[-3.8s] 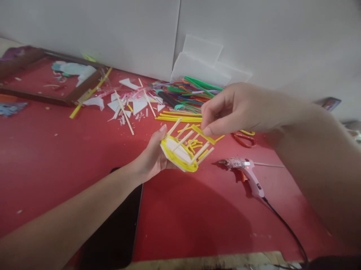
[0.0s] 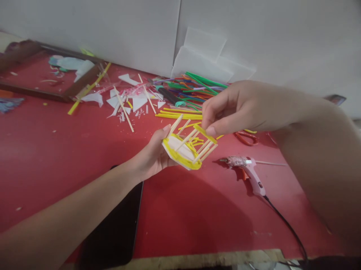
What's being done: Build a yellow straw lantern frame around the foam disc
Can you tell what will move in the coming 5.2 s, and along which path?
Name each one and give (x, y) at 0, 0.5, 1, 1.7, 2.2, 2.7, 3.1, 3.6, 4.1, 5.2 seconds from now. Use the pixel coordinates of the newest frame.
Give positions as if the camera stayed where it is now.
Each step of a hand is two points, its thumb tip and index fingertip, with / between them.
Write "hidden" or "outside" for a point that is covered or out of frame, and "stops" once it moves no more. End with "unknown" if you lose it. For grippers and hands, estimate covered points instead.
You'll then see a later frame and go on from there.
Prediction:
foam disc lantern frame with wooden sticks: (183, 149) (184, 150) (184, 144) (173, 127) (170, 121) (159, 120) (149, 119) (172, 128) (181, 137) (188, 146)
short yellow straw piece: (205, 134) (205, 135) (205, 125) (174, 93) (168, 88) (159, 87) (150, 85) (190, 104) (215, 143) (220, 162)
left hand: (171, 124)/(194, 133) (172, 124)/(195, 135) (165, 117)/(190, 129) (146, 108)/(182, 124) (141, 109)/(174, 122) unknown

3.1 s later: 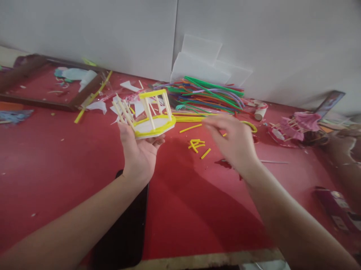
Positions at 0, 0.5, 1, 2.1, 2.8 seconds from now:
foam disc lantern frame with wooden sticks: (152, 124) (175, 132) (184, 140) (191, 148) (188, 145)
short yellow straw piece: (153, 93) (191, 108) (217, 145) (222, 163) (222, 159)
left hand: (118, 115)/(148, 117) (167, 133)/(167, 116) (193, 165)/(172, 124) (194, 169)/(187, 131) (198, 170)/(183, 131)
right hand: (208, 126)/(200, 121) (251, 172)/(255, 169) (235, 148)/(233, 149) (223, 162)/(223, 165) (219, 166)/(221, 162)

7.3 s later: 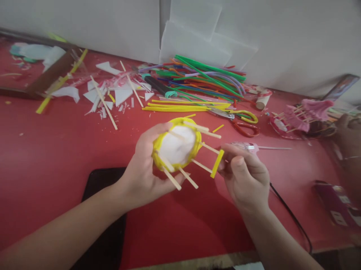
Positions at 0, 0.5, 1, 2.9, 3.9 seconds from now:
foam disc lantern frame with wooden sticks: (177, 145) (183, 150) (180, 146) (161, 134) (157, 135)
short yellow straw piece: (217, 164) (215, 158) (188, 165) (167, 123) (162, 138)
pink hot glue gun: (249, 150) (249, 150) (249, 150) (285, 131) (253, 167)
right hand: (225, 156)/(220, 148) (207, 161)/(204, 161) (201, 170)/(194, 165) (245, 149)/(248, 147) (225, 166)/(224, 166)

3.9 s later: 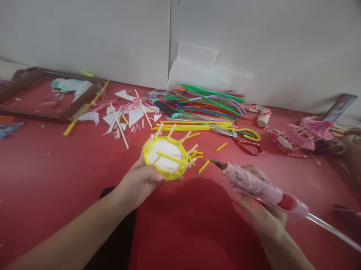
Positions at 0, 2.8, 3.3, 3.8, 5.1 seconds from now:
short yellow straw piece: (171, 158) (176, 172) (176, 171) (175, 173) (180, 182)
pink hot glue gun: (259, 189) (254, 191) (253, 189) (253, 188) (257, 182)
left hand: (165, 177)/(175, 140) (165, 179)/(164, 141) (164, 180)/(165, 140) (163, 181)/(166, 143) (171, 184)/(160, 134)
right hand: (231, 186)/(230, 186) (237, 193)/(236, 195) unknown

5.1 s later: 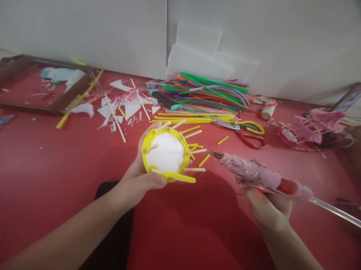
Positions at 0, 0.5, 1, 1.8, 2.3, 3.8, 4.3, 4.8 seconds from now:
foam disc lantern frame with wooden sticks: (166, 153) (166, 153) (166, 153) (166, 153) (163, 147) (165, 161) (167, 165) (169, 164)
short yellow straw piece: (179, 177) (179, 177) (179, 177) (178, 171) (159, 156) (161, 129) (164, 130) (165, 129)
pink hot glue gun: (259, 176) (260, 176) (260, 176) (264, 174) (248, 166) (257, 190) stops
short yellow straw piece: (204, 160) (204, 160) (204, 160) (204, 160) (204, 160) hidden (194, 150) (193, 150)
left hand: (170, 179)/(158, 127) (167, 180)/(157, 132) (169, 179)/(154, 128) (168, 178)/(171, 138) (140, 130)/(162, 130) (147, 135)/(184, 160) (149, 133)/(185, 162) (151, 131)/(189, 158)

